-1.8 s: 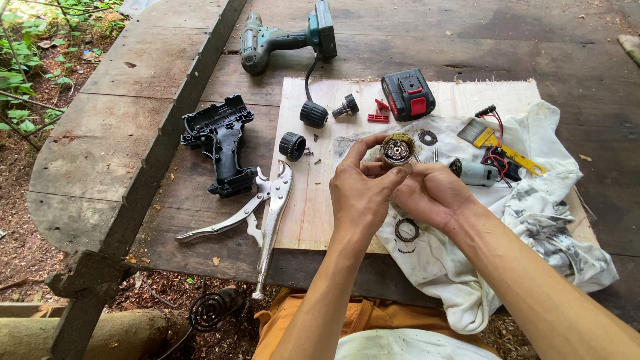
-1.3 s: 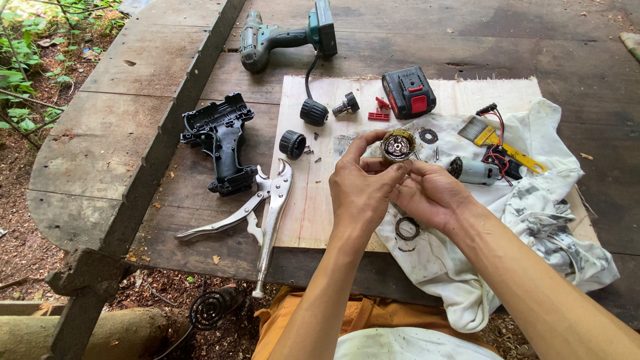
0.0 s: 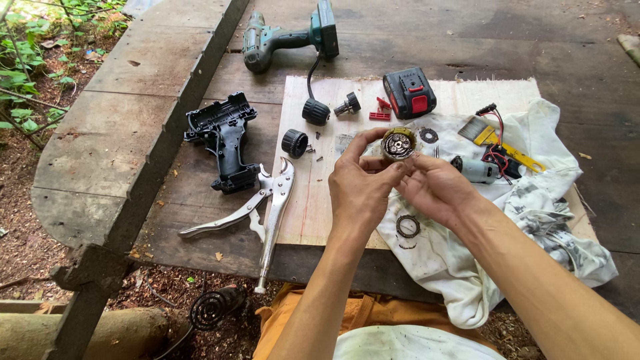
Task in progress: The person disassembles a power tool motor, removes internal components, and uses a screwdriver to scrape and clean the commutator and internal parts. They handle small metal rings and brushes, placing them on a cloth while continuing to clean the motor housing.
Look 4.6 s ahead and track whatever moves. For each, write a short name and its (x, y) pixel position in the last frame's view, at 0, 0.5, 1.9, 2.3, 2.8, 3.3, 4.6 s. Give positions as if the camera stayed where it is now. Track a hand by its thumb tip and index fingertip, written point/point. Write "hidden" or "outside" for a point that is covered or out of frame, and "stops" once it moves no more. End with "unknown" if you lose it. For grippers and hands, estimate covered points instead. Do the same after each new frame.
greasy cylindrical gearbox housing: (398, 144) (385, 143) (382, 136) (381, 140) (383, 139) (381, 140) (385, 146)
thin notched metal washer: hidden (383, 187) (383, 187) (383, 187) (386, 183) (384, 187) (388, 142)
left hand: (408, 162)/(388, 131) (399, 161)/(376, 132) (391, 156)/(374, 128) (393, 155)/(373, 126) (393, 155)/(375, 125) (393, 157)/(372, 130) (396, 160)/(378, 131)
right hand: (409, 152)/(396, 148) (423, 166)/(417, 161) (402, 173)/(407, 157) (385, 197)/(396, 179) (381, 190)/(394, 167) (385, 182)/(396, 171) (395, 129)/(395, 122)

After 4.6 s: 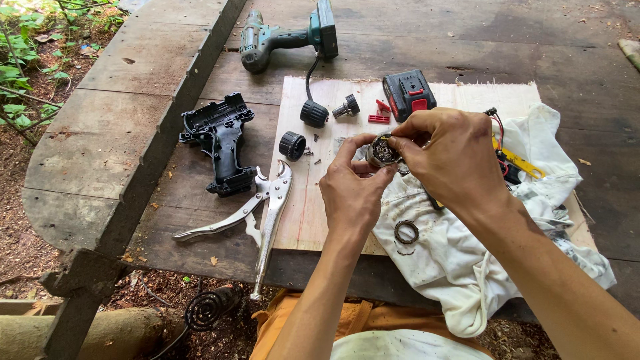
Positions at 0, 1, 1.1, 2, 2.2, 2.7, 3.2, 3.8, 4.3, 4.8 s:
thick steel ring: (403, 168) (403, 168) (403, 168) (403, 168) (403, 168) (405, 162) (409, 160) (400, 162) (401, 165) (414, 143)
thin notched metal washer: (386, 149) (387, 147) (386, 146) (390, 188) stops
right hand: (394, 136)/(394, 129) (394, 137)/(401, 131) (394, 137)/(402, 129) (417, 175)/(408, 156) (404, 177)/(407, 153) (398, 173)/(416, 153) (407, 170)/(420, 152) (390, 167)/(417, 150) (392, 176)/(416, 158) (417, 138)/(422, 135)

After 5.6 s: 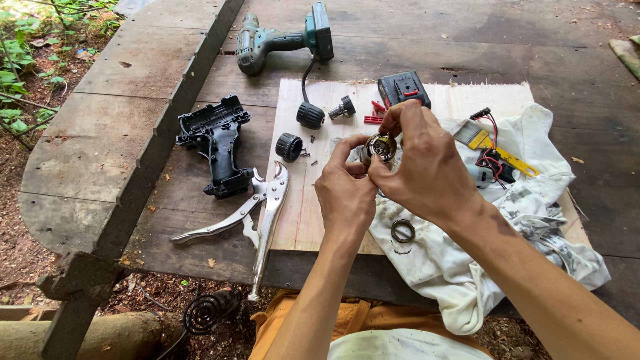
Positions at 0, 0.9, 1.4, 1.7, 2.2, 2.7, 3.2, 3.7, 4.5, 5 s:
left hand: (379, 157)/(368, 137) (391, 164)/(371, 137) (373, 150)/(374, 138) (373, 150)/(373, 143) (367, 147)/(369, 142) (367, 153)/(370, 142) (392, 171)/(373, 141) (384, 165)/(369, 142) (383, 162)/(371, 139) (389, 164)/(374, 142)
right hand: (376, 154)/(391, 121) (403, 143)/(386, 138) (402, 151)/(390, 143) (401, 150)/(385, 147) (400, 148)/(383, 150) (400, 147)/(384, 149) (400, 148)/(391, 151) (391, 156)/(395, 143) (382, 164)/(389, 152) (389, 164)/(391, 152)

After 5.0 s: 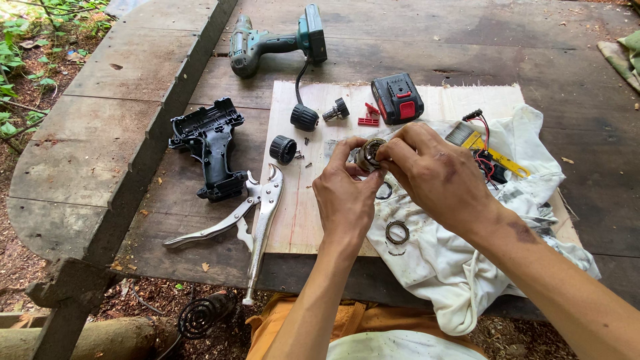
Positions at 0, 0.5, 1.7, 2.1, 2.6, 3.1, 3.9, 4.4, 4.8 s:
right hand: (385, 165)/(387, 153) (390, 161)/(388, 150) (390, 160)/(398, 148) (389, 153)/(402, 145) (390, 144)/(399, 141) (393, 142)/(401, 139) (385, 162)/(388, 152) (398, 151)/(393, 144) (389, 162)/(392, 149)

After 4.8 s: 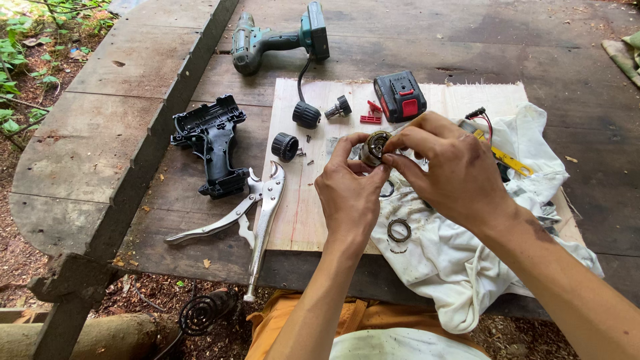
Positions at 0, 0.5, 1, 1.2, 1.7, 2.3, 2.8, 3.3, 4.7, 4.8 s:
right hand: (390, 159)/(394, 146) (382, 161)/(387, 150) (376, 158)/(387, 145) (375, 154)/(388, 140) (385, 155)/(392, 132) (380, 159)/(389, 132) (389, 150)/(392, 127) (388, 156)/(388, 130) (394, 148)/(394, 126) (399, 145)/(397, 129)

